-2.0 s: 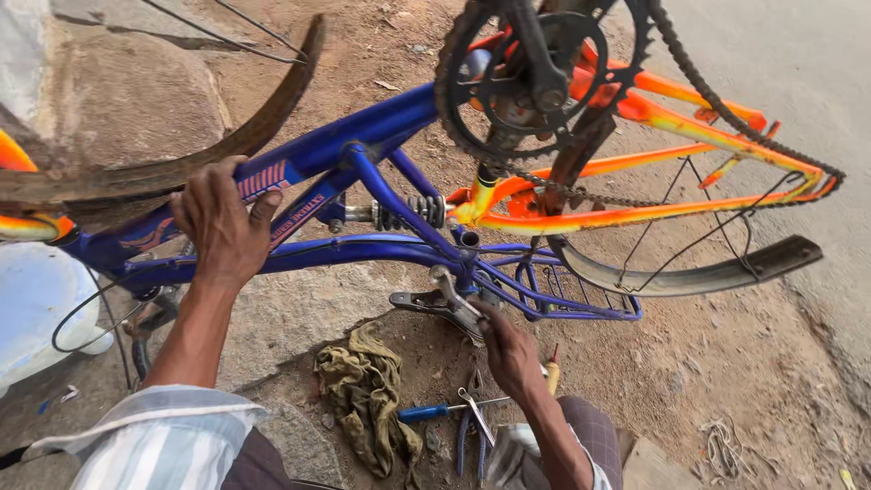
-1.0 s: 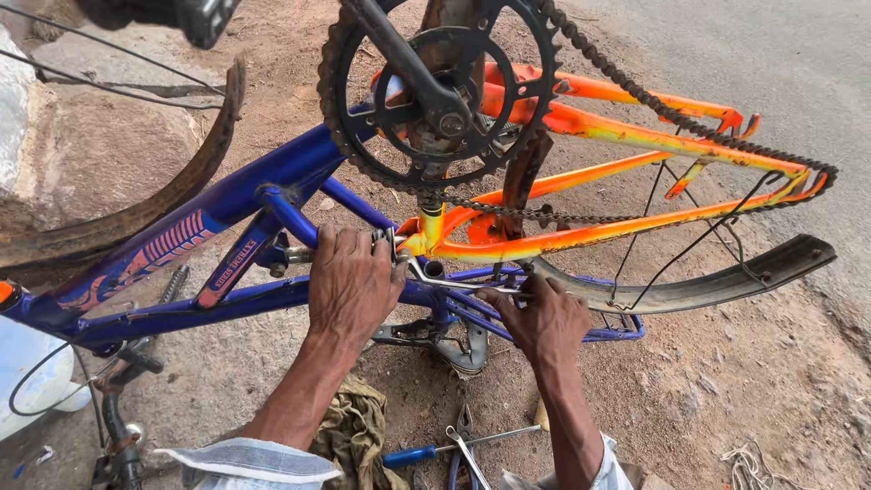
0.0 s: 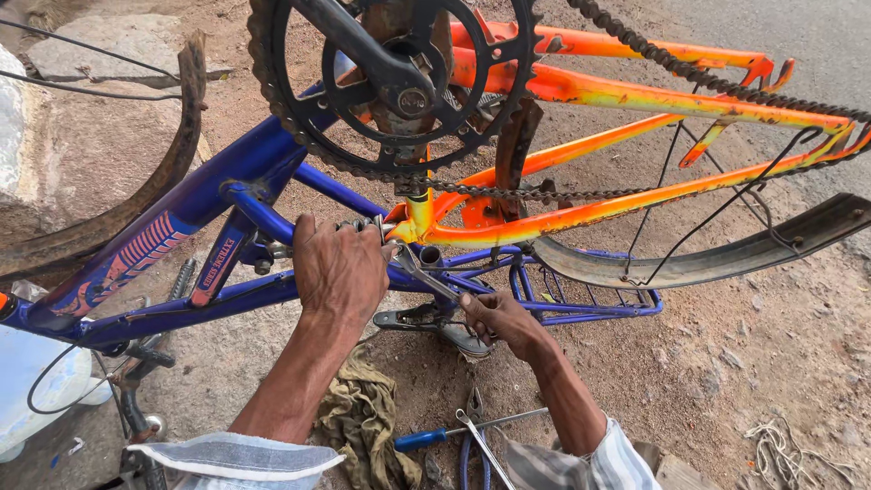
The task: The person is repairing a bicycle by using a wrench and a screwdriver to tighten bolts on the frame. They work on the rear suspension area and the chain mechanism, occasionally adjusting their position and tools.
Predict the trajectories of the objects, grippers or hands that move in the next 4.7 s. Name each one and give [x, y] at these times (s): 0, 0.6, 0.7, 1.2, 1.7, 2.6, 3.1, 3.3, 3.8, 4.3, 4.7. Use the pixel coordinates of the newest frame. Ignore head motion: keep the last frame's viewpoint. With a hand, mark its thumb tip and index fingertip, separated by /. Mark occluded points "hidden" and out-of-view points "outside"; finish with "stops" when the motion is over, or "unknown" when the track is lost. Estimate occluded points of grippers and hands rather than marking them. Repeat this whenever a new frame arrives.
offset ring wrench: [444, 290] [445, 291] [444, 290] [499, 285] [465, 255] [475, 243] [455, 237] [467, 242] [476, 277] [479, 268] [479, 261]
left hand: [397, 247]/[367, 251] [397, 248]/[367, 257] [398, 247]/[368, 256] [371, 254]/[370, 239] [388, 268]/[377, 242] [385, 265]/[367, 238] [401, 269]/[361, 254] [405, 249]/[371, 250] [405, 243]/[369, 247] [382, 239]/[367, 243] [399, 257]/[366, 244]
right hand: [467, 297]/[476, 326] [475, 304]/[488, 331] [477, 303]/[489, 331] [551, 306]/[547, 307] [534, 237]/[573, 238] [531, 231]/[589, 216] [511, 215]/[569, 198] [523, 220]/[583, 202] [529, 288]/[552, 289] [541, 266]/[558, 264] [537, 247]/[565, 248]

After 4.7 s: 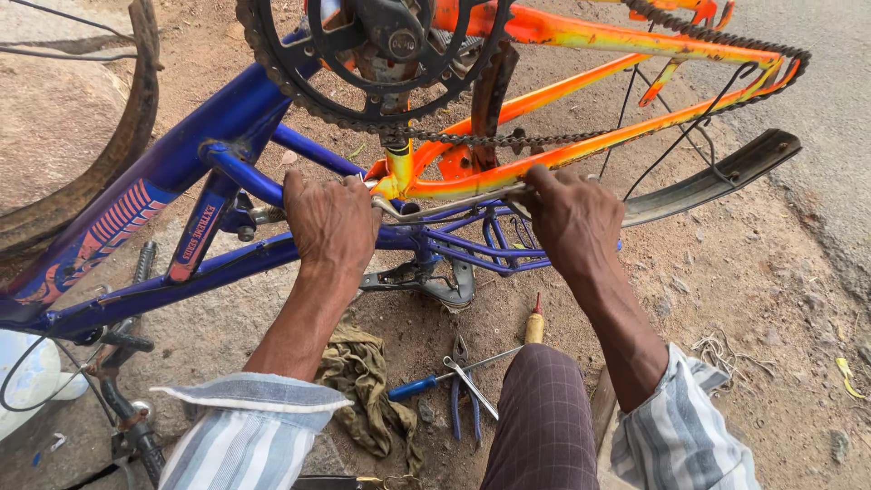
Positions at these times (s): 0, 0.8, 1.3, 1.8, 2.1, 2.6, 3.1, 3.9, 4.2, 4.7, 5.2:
offset ring wrench: [463, 204] [447, 240] [384, 347] [386, 459] stops
small yellowish oil bottle with red nozzle: [535, 328] [535, 328] [535, 328] [535, 328] [536, 325] [497, 325] [410, 226] [412, 223] [411, 225] [455, 231] [514, 282]
left hand: [379, 212]/[346, 201] [351, 242]/[321, 195] [276, 267]/[230, 235] [273, 237]/[208, 199] [268, 236]/[199, 196] [272, 231]/[211, 194] [280, 226]/[217, 190] [285, 224]/[224, 187] [285, 225]/[220, 187] [284, 226]/[221, 186] [275, 229]/[217, 194]
right hand: [512, 190]/[537, 190] [489, 250]/[510, 263] [422, 369]/[420, 382] [517, 321]/[520, 315] [523, 333]/[545, 343] [493, 328]/[515, 317] [429, 228]/[452, 199] [427, 225]/[446, 201] [422, 228]/[443, 204] [456, 234]/[479, 216] [511, 292]/[523, 267]

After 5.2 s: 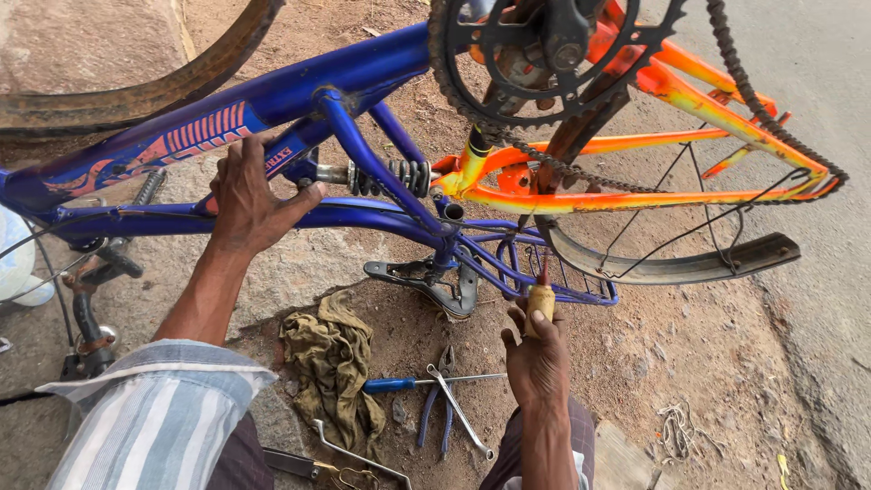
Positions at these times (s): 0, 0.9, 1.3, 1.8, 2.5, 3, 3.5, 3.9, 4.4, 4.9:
offset ring wrench: [362, 459] [362, 459] [346, 458] [352, 452] [369, 259] [361, 225] [363, 227] [374, 228] [379, 229] [383, 234]
small yellowish oil bottle with red nozzle: [540, 308] [506, 344] stops
left hand: [321, 193]/[276, 141] [303, 196]/[248, 142] [291, 179]/[265, 156] [257, 149]/[273, 150] [260, 154]/[280, 154] [277, 171]/[279, 146] [338, 203]/[282, 143] [349, 216]/[284, 147] [350, 227]/[294, 161] [344, 220]/[296, 161]
right hand: [533, 316]/[544, 296] [473, 344]/[483, 351] [350, 475]/[363, 454] [373, 446]/[376, 440] [395, 273]/[401, 288] [388, 241]/[400, 240] [400, 241]/[416, 269] [404, 247]/[428, 272] [410, 246]/[430, 261] [404, 252]/[417, 271]

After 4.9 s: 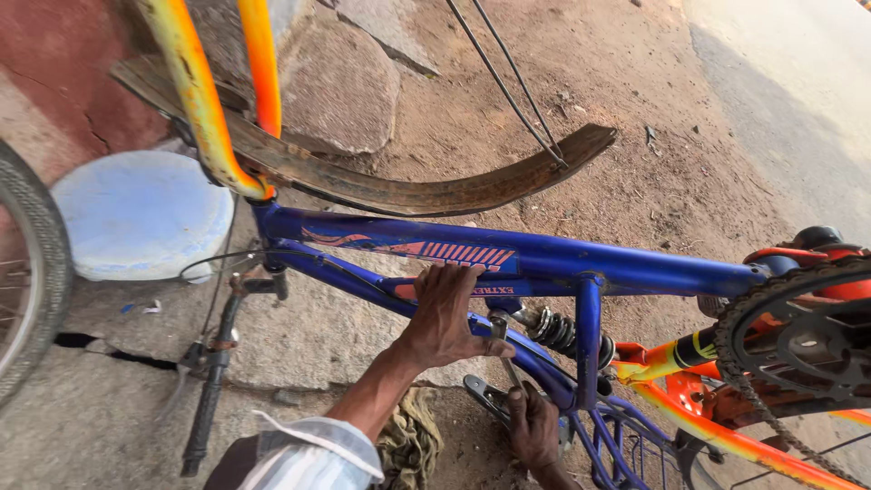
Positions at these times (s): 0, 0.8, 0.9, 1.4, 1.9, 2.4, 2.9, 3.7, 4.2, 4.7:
offset ring wrench: [512, 369] [547, 363] [548, 361] [540, 364] [540, 372] [545, 373] [541, 380] [539, 356] [539, 368] [517, 359]
left hand: [510, 362]/[479, 279] [492, 287]/[476, 258] [494, 288]/[477, 256] [487, 305]/[477, 260] [487, 312]/[475, 261] [495, 317]/[479, 270] [501, 319]/[477, 266] [509, 330]/[477, 253] [512, 351]/[477, 267] [510, 304]/[485, 253]
right hand: [516, 390]/[514, 411] [594, 393]/[616, 426] [592, 395]/[616, 432] [573, 397]/[578, 419] [570, 406]/[578, 420] [576, 408]/[582, 420] [571, 409]/[569, 402] [542, 383]/[549, 397] [554, 393]/[553, 409] [530, 391]/[524, 419]

